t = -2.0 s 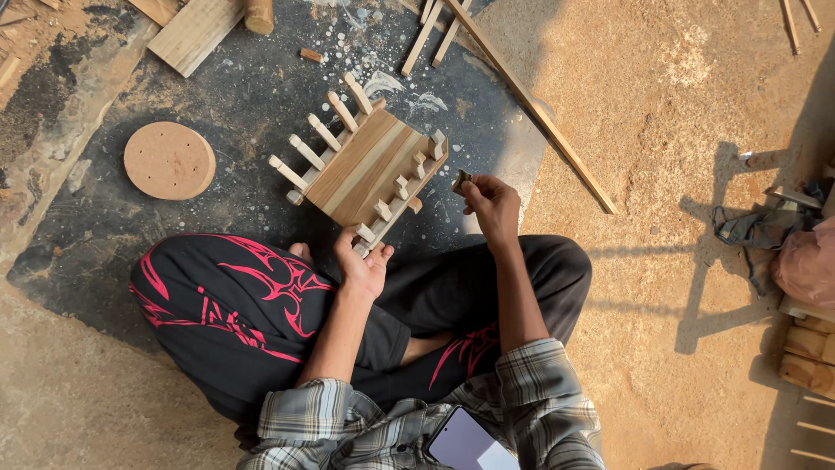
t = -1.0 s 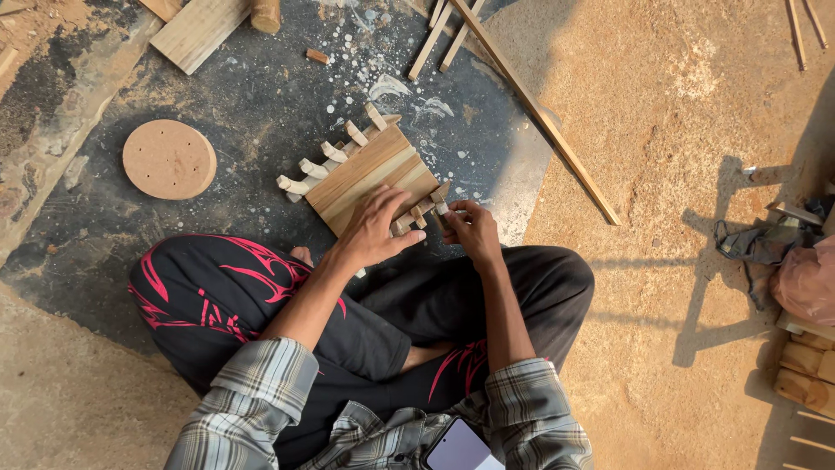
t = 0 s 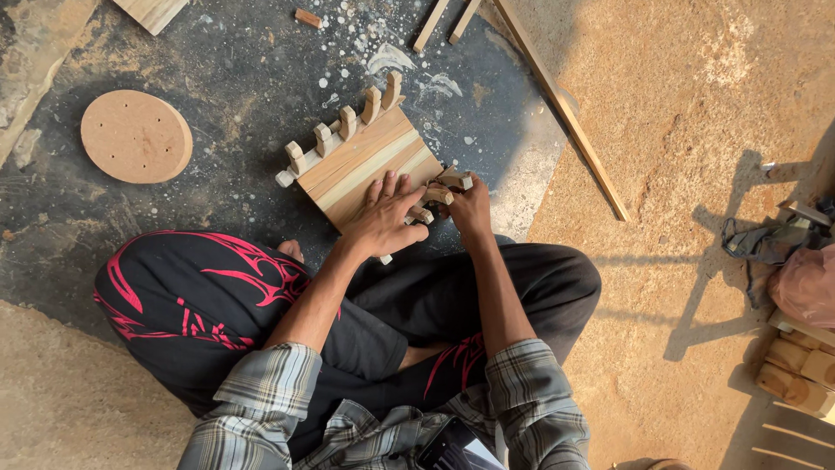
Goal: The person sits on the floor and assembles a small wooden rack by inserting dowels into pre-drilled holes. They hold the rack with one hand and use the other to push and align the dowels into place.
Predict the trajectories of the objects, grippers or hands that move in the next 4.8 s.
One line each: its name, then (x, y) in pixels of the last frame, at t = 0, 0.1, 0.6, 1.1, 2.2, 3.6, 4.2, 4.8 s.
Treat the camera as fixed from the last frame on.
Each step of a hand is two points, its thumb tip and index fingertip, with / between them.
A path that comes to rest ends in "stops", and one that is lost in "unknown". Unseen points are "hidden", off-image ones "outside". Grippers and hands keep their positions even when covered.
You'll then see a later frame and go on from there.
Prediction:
wooden rack with curved pegs: (369, 170) (368, 168) (363, 169) (360, 155) stops
small folded piece of sandpaper: (444, 206) (441, 206) (439, 198) (445, 195) (421, 186) (406, 199) (398, 196) (404, 197)
left hand: (420, 230)/(419, 185) (418, 233)/(418, 186) (415, 230)/(415, 180) (399, 221)/(409, 172) (377, 236)/(388, 195) (378, 228)/(388, 185) (377, 228)/(381, 181) (379, 236)/(392, 194)
right hand: (432, 183)/(443, 184) (433, 182)/(441, 180) (428, 179)/(437, 181) (443, 187)/(460, 189) (418, 186)/(419, 180) (391, 197)/(401, 201) (398, 200)/(402, 201) (398, 197)/(408, 197)

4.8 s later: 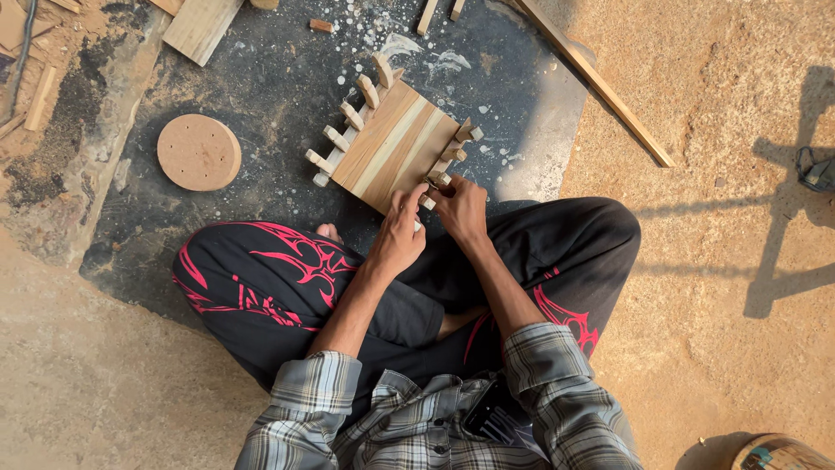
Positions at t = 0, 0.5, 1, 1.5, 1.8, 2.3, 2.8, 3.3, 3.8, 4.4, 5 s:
wooden rack with curved pegs: (394, 149) (395, 132) (394, 139) (392, 121) (409, 134) (426, 157) (435, 164) (432, 161) (435, 163) (436, 170) (449, 168)
small folded piece of sandpaper: (438, 185) (468, 167) (471, 162) (450, 170) (491, 166) (475, 164) (472, 152) (419, 205) (407, 214) (452, 195) (431, 210)
left hand: (418, 225)/(424, 182) (444, 192)/(438, 146) (404, 216)/(394, 214) (411, 160)/(415, 156) (389, 193)/(408, 182) (390, 241)/(362, 210) (417, 208)/(421, 190) (413, 201)/(417, 193) (416, 212)/(421, 192) (420, 207)/(425, 187) (435, 219)/(435, 191)
right hand: (432, 186)/(442, 185) (463, 172)/(471, 159) (464, 161)/(464, 157) (443, 162)/(448, 155) (483, 163)/(491, 153) (464, 156)/(471, 148) (478, 153)/(474, 138) (439, 222)/(420, 197) (432, 218)/(414, 198) (462, 211)/(450, 196) (448, 219)/(437, 206)

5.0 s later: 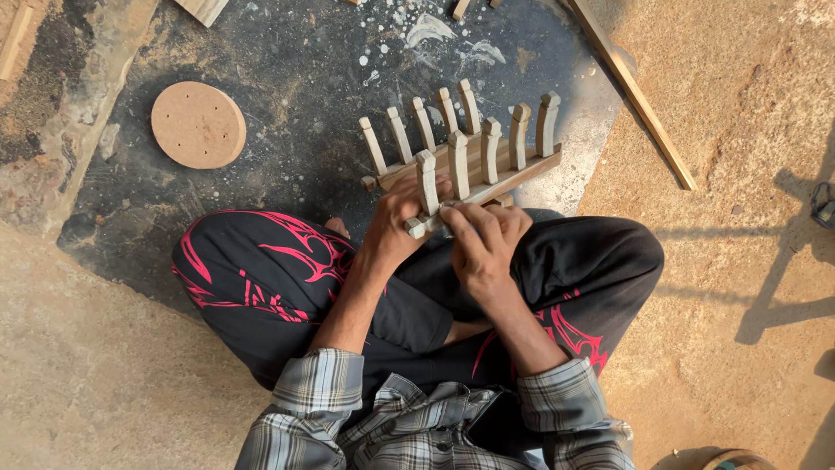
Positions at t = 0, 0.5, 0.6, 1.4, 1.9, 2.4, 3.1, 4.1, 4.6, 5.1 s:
wooden rack with curved pegs: (463, 163) (469, 163) (463, 164) (453, 168) (448, 166) (450, 166) (448, 163) (443, 156) stops
small folded piece of sandpaper: (444, 209) (451, 212) (455, 206) (476, 202) (481, 209) (461, 196) (495, 183) (495, 167) (511, 162) (511, 163)
left hand: (442, 214)/(447, 187) (449, 215)/(452, 183) (446, 207)/(449, 184) (431, 203)/(438, 186) (421, 202)/(432, 185) (426, 202)/(431, 186) (418, 196)/(426, 183) (411, 186)/(418, 177) stops
right hand: (460, 219)/(450, 206) (466, 221)/(458, 206) (469, 215)/(460, 204) (496, 206)/(478, 189) (498, 203)/(481, 188) (474, 206)/(465, 187) (522, 197)/(504, 178) (516, 189)/(503, 163) stops

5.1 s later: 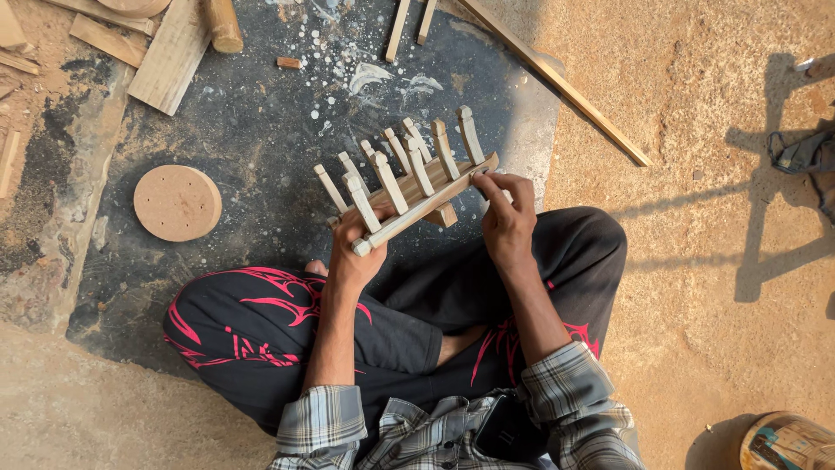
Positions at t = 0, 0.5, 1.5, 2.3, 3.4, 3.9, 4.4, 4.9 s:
small folded piece of sandpaper: (476, 176) (449, 188) (458, 186) (465, 189) (458, 188) (456, 191) stops
right hand: (493, 200)/(473, 176) (471, 198)/(454, 183) (471, 186)/(456, 176) (468, 191)/(460, 179) (460, 190)/(459, 177) (462, 215)/(453, 191) (471, 197)/(458, 186) (486, 207)/(456, 193)

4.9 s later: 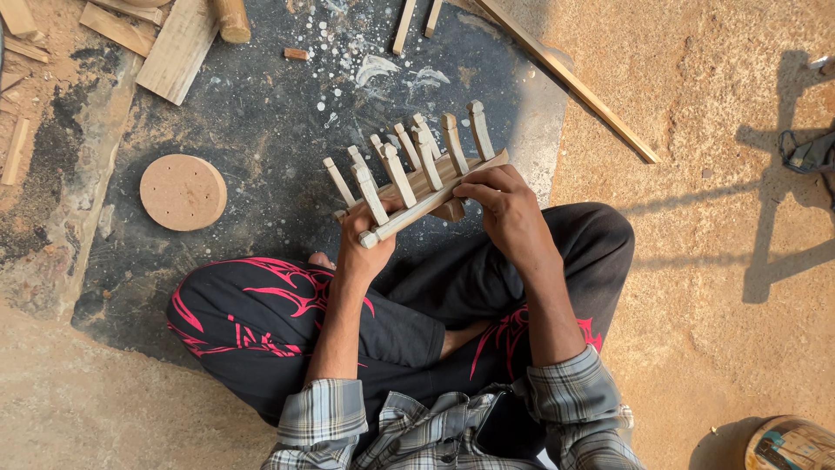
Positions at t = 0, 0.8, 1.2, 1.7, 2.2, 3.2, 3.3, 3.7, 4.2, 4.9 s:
wooden rack with curved pegs: (419, 181) (415, 181) (419, 182) (420, 183) (425, 186) (419, 176) (420, 175) (417, 173) (415, 171) (401, 165)
small folded piece of sandpaper: (458, 191) (455, 191) (463, 193) (450, 194) (444, 208) (424, 207) (409, 216) (386, 228) (380, 227) (412, 197)
right hand: (490, 203)/(460, 188) (470, 192)/(460, 184) (477, 198)/(459, 187) (474, 198)/(454, 188) (453, 213)/(441, 202) (442, 217)/(420, 205) (438, 220)/(411, 211) (416, 236)/(392, 221) (408, 240)/(389, 224) (383, 281)/(354, 266)

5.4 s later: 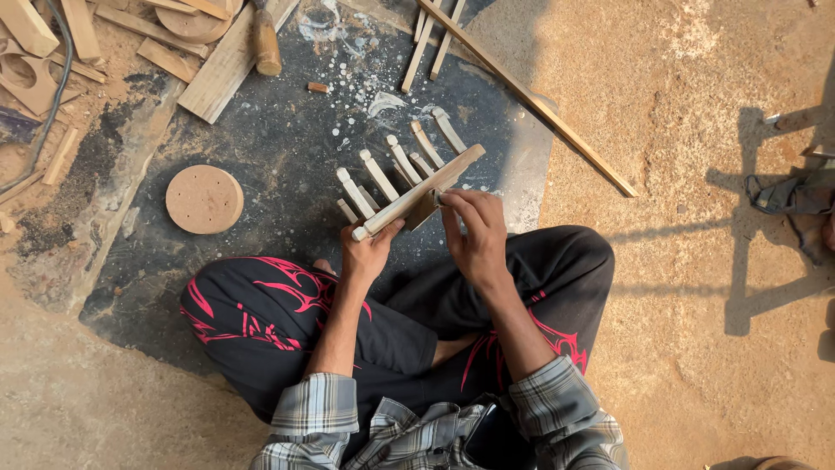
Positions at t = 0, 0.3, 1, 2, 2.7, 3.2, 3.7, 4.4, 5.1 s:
wooden rack with curved pegs: (404, 183) (417, 199) (407, 214) (400, 219) (396, 216) (395, 223) (394, 223) (403, 212) (402, 191)
small folded piece of sandpaper: (434, 198) (454, 193) (478, 192) (464, 202) (425, 224) (448, 226) (424, 223) (438, 209) (419, 166)
left hand: (400, 221)/(394, 212) (408, 227)/(402, 214) (381, 204)/(377, 209) (376, 233)/(374, 222) (384, 249)/(375, 232) (386, 252)/(374, 236) (385, 249)/(375, 232) (396, 236)/(396, 222) (412, 226)/(411, 212)
right hand: (450, 208)/(450, 197) (461, 199)/(462, 186) (486, 197)/(487, 191) (466, 209)/(470, 204) (422, 233)/(430, 211) (440, 224)/(446, 214) (423, 234)/(428, 217) (438, 219)/(445, 211) (428, 189)/(434, 182)

